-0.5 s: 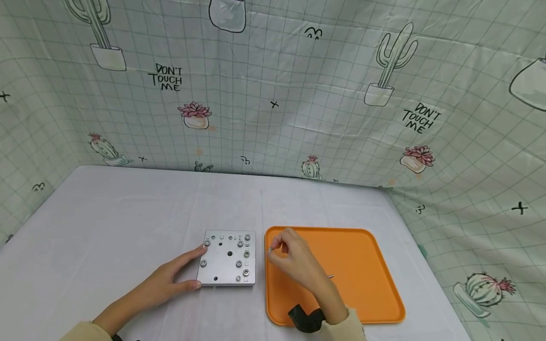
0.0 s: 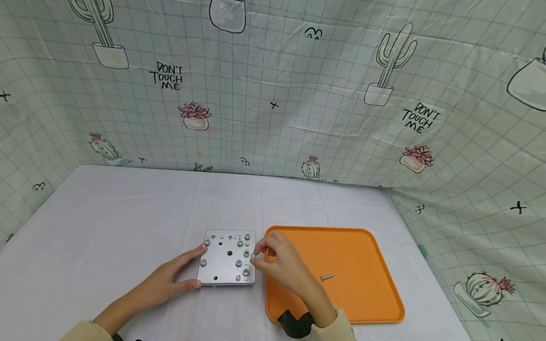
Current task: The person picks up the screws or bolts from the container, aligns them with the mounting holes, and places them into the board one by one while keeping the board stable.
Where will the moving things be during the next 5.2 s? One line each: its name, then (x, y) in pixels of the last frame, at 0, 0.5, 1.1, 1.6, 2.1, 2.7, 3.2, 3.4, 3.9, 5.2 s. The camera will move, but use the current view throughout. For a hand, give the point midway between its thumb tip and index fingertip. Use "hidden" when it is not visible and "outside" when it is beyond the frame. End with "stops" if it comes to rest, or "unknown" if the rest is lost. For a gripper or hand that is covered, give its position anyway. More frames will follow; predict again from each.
small silver screw: (253, 257) (238, 260) (220, 268) (214, 270) stops
right hand: (257, 257) (242, 260) (225, 266) (218, 268) (217, 271) (219, 274) (241, 266) (259, 262) (304, 263) (318, 274)

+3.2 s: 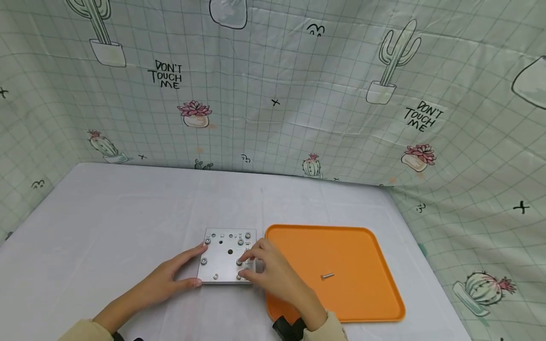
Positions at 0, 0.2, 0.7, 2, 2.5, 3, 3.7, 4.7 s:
long silver screw: (328, 276) (328, 276) hidden (325, 274) (323, 275) (320, 265) (280, 245) (232, 239)
right hand: (243, 267) (261, 262) (306, 263) (320, 274) (321, 273) (321, 264) (283, 245) (235, 237)

